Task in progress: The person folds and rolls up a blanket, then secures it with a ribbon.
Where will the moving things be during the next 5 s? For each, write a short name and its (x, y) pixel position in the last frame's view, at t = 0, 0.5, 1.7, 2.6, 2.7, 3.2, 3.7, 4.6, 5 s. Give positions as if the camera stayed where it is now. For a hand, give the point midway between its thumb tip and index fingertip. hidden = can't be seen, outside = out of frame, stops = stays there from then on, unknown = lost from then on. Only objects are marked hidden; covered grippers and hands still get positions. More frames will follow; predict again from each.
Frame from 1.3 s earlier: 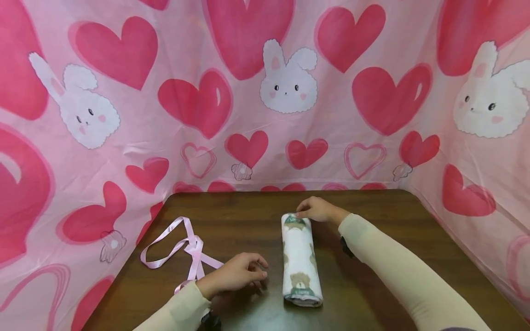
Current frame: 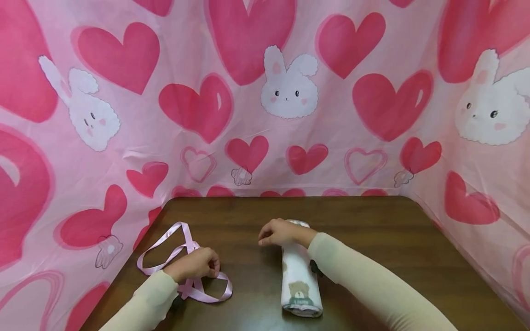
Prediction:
pink satin ribbon: (190, 257) (202, 257) (216, 251) (244, 238) (249, 238) (278, 237) (292, 241) (293, 238) (309, 234)
left hand: (216, 278) (234, 247) (238, 239) (239, 222) (237, 220) (227, 222) (249, 233) (265, 208) (243, 210)
right hand: (258, 246) (237, 252) (252, 236) (294, 222) (301, 219) (338, 220) (347, 220) (312, 211) (323, 216)

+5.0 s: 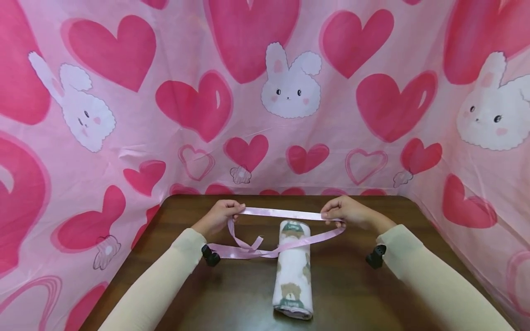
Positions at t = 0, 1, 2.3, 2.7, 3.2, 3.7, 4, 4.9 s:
pink satin ribbon: (311, 239) (330, 211) (308, 195) (308, 202) (306, 222) (308, 223) (308, 223) (313, 231)
left hand: (242, 211) (194, 202) (180, 193) (188, 200) (192, 210) (195, 210) (210, 222) (207, 230)
right hand: (324, 218) (353, 211) (417, 190) (416, 201) (409, 217) (392, 225) (371, 229) (368, 241)

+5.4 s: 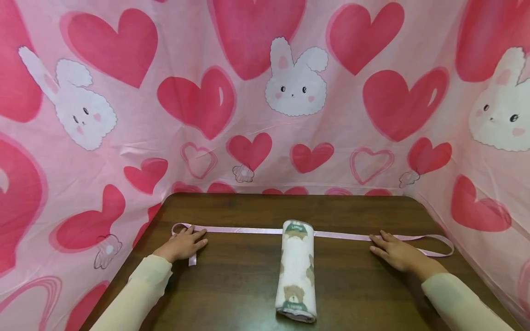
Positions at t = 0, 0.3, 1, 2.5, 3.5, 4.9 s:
rolled white bear-print blanket: (296, 269) (296, 269) (296, 269) (297, 269) (295, 267) (297, 243)
right hand: (372, 245) (374, 249) (351, 233) (298, 228) (289, 225) (295, 200)

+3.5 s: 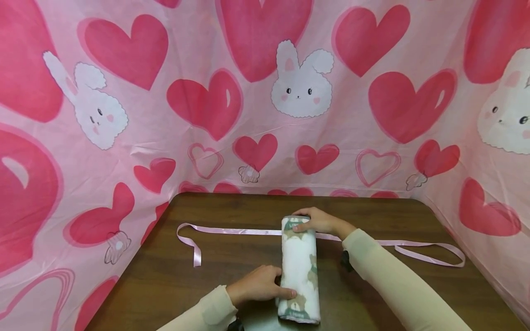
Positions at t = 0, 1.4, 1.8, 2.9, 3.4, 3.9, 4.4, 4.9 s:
rolled white bear-print blanket: (299, 268) (301, 243) (300, 234) (299, 237) (300, 242) (299, 248) (300, 256) (300, 263)
left hand: (291, 295) (297, 274) (296, 261) (296, 256) (295, 263) (294, 274) (293, 283) (295, 291)
right hand: (293, 225) (299, 200) (298, 194) (296, 203) (293, 209) (295, 214) (295, 220) (295, 225)

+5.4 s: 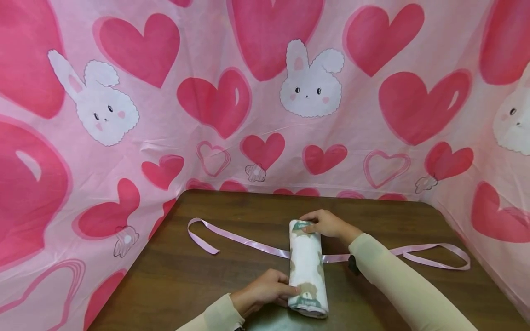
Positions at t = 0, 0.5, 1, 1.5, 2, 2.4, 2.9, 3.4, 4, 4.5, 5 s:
left hand: (300, 296) (300, 297) (300, 297) (287, 286) (270, 263) (269, 253) (261, 247) (257, 255) (257, 254) (254, 254) (247, 249)
right hand: (301, 227) (302, 227) (302, 228) (312, 225) (327, 237) (337, 250) (345, 261) (348, 261) (349, 261) (356, 269) (365, 254)

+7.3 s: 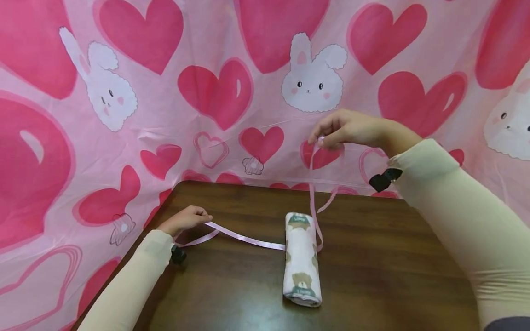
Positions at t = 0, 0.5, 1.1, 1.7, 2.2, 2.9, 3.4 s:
pink satin ribbon: (320, 246) (311, 243) (307, 244) (244, 267) (259, 262) (295, 245) (296, 245)
right hand: (317, 146) (257, 183) (228, 234) (208, 271) (231, 253) (308, 221) (311, 221)

